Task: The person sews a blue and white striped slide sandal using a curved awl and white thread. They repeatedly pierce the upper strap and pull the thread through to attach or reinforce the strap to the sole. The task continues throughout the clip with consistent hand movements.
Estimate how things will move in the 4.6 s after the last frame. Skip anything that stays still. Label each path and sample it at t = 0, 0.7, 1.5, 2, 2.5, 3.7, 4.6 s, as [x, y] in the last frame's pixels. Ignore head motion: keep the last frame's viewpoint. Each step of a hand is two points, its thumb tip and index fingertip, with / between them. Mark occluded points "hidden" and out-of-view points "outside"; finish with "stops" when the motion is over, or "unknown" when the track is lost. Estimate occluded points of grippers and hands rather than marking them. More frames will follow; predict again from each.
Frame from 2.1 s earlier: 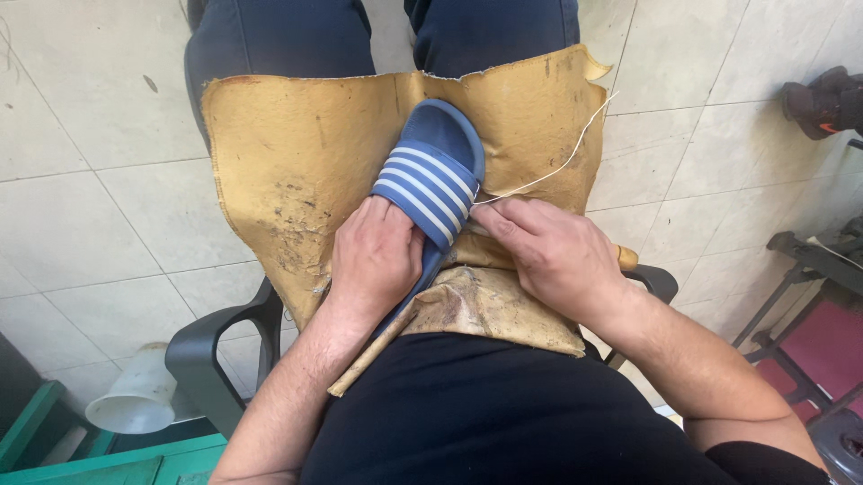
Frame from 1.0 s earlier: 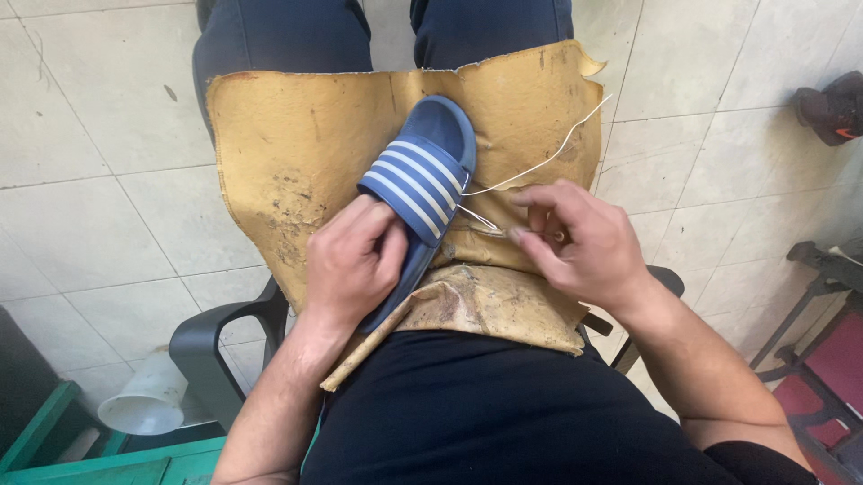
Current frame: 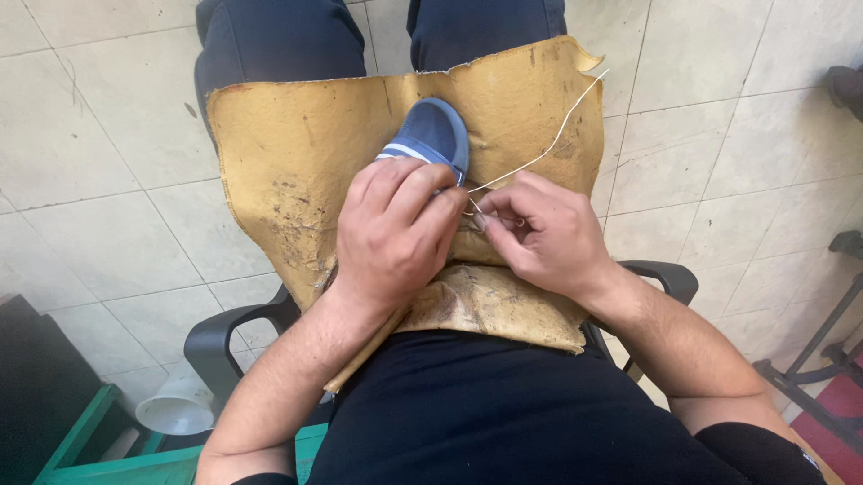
blue and white striped slide sandal: [418, 154] [416, 161] [403, 218] [402, 207] [403, 194] [416, 211] [417, 221]
wooden-handled awl: hidden [521, 209] hidden hidden hidden [590, 210] [572, 285]
white thread: [529, 163] [507, 155] [502, 210] [463, 201] [457, 208] [461, 231] [522, 197]
left hand: [461, 192]/[462, 195] [462, 201]/[449, 200] [385, 239]/[387, 215] [392, 237]/[394, 240] [380, 274]/[404, 276] [338, 220]/[366, 239] [428, 256]/[412, 229]
right hand: [479, 215]/[481, 213] [483, 197]/[485, 195] [564, 242]/[535, 236] [448, 165]/[426, 110] [474, 202]/[465, 129] [486, 262]/[463, 245] [583, 299]/[559, 261]

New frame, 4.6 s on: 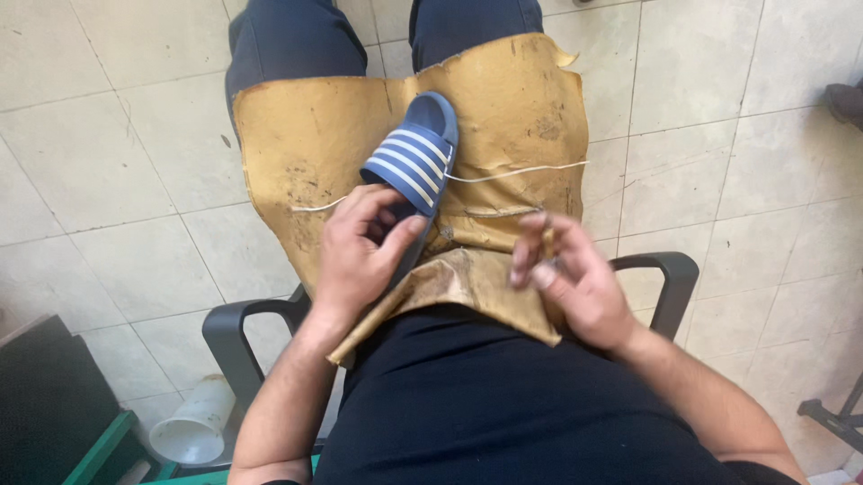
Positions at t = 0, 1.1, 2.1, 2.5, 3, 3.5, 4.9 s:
blue and white striped slide sandal: [405, 186] [403, 164] [400, 163] [399, 161] [399, 162] [397, 165] [401, 177]
wooden-handled awl: [549, 242] [495, 203] [498, 193] [494, 194] [482, 185] stops
left hand: [415, 218]/[401, 195] [428, 199]/[421, 186] [429, 201]/[416, 194] [429, 199]/[417, 194] [428, 198]/[419, 196] [421, 199]/[417, 187] [373, 175]/[374, 174]
right hand: [557, 252]/[536, 223] [514, 228]/[494, 210] [539, 230]/[499, 190] [540, 228]/[495, 190] [513, 205]/[482, 181] [506, 199]/[477, 185] [504, 203]/[476, 188]

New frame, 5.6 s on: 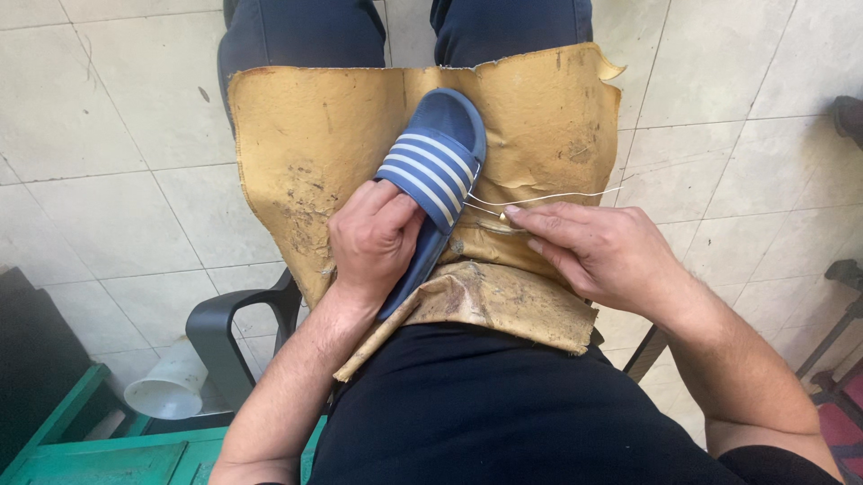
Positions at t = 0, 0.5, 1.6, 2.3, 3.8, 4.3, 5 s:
blue and white striped slide sandal: [425, 195] [427, 195] [421, 193] [420, 191] [417, 198] [429, 164] [434, 160]
wooden-handled awl: [506, 216] [505, 214] [496, 215] [606, 244] [547, 241] [569, 234] [604, 224]
white thread: [546, 197] [544, 195] [538, 194] [520, 159] [525, 174] [533, 177] [514, 190]
left hand: [422, 196]/[423, 208] [419, 193]/[424, 208] [426, 204]/[416, 215] [422, 203]/[407, 214] [407, 210]/[402, 213] [478, 210]/[476, 212] [463, 195]/[460, 202]
right hand: [533, 240]/[506, 218] [531, 235]/[507, 219] [529, 244]/[500, 219] [486, 213]/[470, 202] [501, 249]/[499, 222] [491, 220]/[487, 210] [516, 194]/[509, 176]

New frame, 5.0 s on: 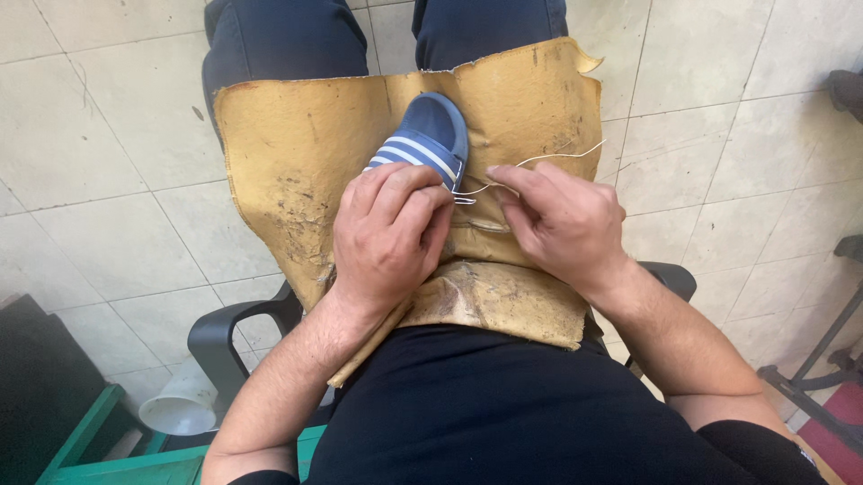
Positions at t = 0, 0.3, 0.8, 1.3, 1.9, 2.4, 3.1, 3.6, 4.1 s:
blue and white striped slide sandal: [415, 160] [416, 159] [419, 160] [407, 198] [414, 198] [405, 201] [404, 194] [403, 194] [407, 200]
wooden-handled awl: [590, 213] [606, 207] [595, 209] [592, 206] [613, 257] [608, 194] [518, 245] [578, 212] [576, 200]
white thread: [496, 185] [473, 196] [473, 192] [457, 213] [502, 227] [472, 226] [457, 222] [448, 214] [448, 219]
left hand: [446, 193]/[444, 200] [458, 198]/[457, 202] [458, 207]/[454, 208] [437, 230]/[395, 227] [404, 210]/[412, 223] [395, 247]/[402, 234] [347, 245]/[381, 269] [374, 211]/[393, 230] [370, 203]/[393, 219]
right hand: [500, 189]/[492, 170] [491, 191]/[481, 189] [476, 204]/[466, 196] [468, 236]/[461, 233] [570, 287]/[566, 283] [458, 175]/[441, 134] [471, 239]/[470, 170] [468, 235]/[456, 227] [472, 229]/[456, 221]

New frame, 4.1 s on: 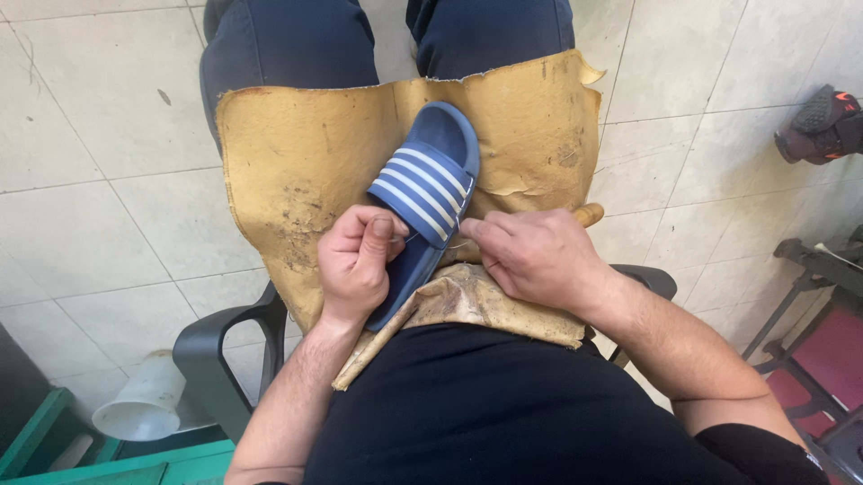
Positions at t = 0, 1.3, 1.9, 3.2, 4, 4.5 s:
blue and white striped slide sandal: [417, 209] [422, 226] [422, 226] [425, 212] [423, 212] [429, 218]
wooden-handled awl: [585, 216] [598, 323] [613, 282] [496, 283] [575, 241] [656, 241]
white thread: [457, 229] [493, 250] [505, 228] [503, 210] [492, 220] [536, 210]
left hand: [379, 212]/[400, 227] [339, 255]/[350, 242] [305, 266]/[298, 245] [418, 226]/[421, 233] [406, 243]/[408, 239] [368, 244]/[363, 234]
right hand: [481, 240]/[464, 231] [569, 340]/[563, 347] [597, 272]/[591, 284] [486, 261]/[473, 248] [554, 251]/[540, 234] [629, 237]/[636, 226]

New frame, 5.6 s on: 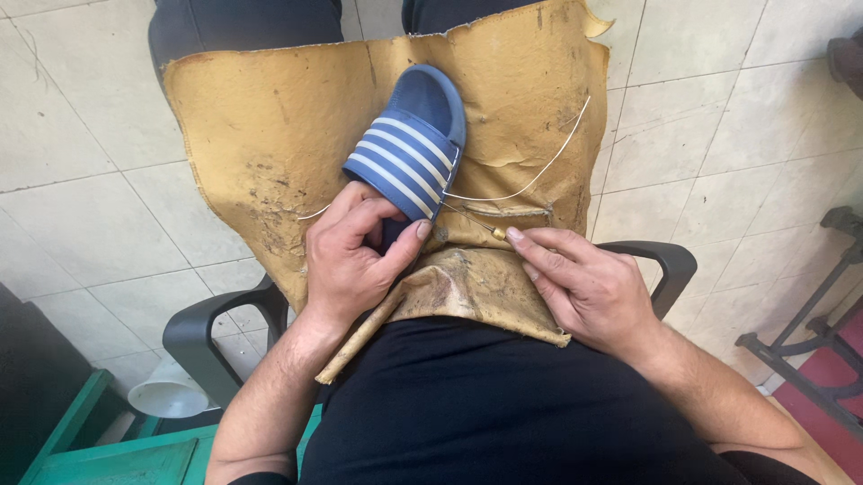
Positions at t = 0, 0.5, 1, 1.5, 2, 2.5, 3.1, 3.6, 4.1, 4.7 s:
wooden-handled awl: [503, 234] [504, 229] [500, 219] [495, 214] [491, 213] [478, 213] [475, 214] [479, 218] stops
left hand: [427, 222]/[408, 217] [428, 222]/[409, 219] [421, 226]/[404, 223] [417, 225]/[406, 222] [420, 224]/[407, 224] [413, 224]/[404, 222] [406, 229]/[403, 210] [376, 213]/[383, 218] [377, 212]/[379, 202] [391, 188]/[393, 182]
right hand: [528, 264]/[509, 243] [536, 259]/[512, 238] [537, 257]/[509, 219] [534, 249]/[505, 215] [530, 245]/[496, 214] [511, 231]/[482, 218] [511, 233]/[483, 219] [518, 239]/[491, 224] stops

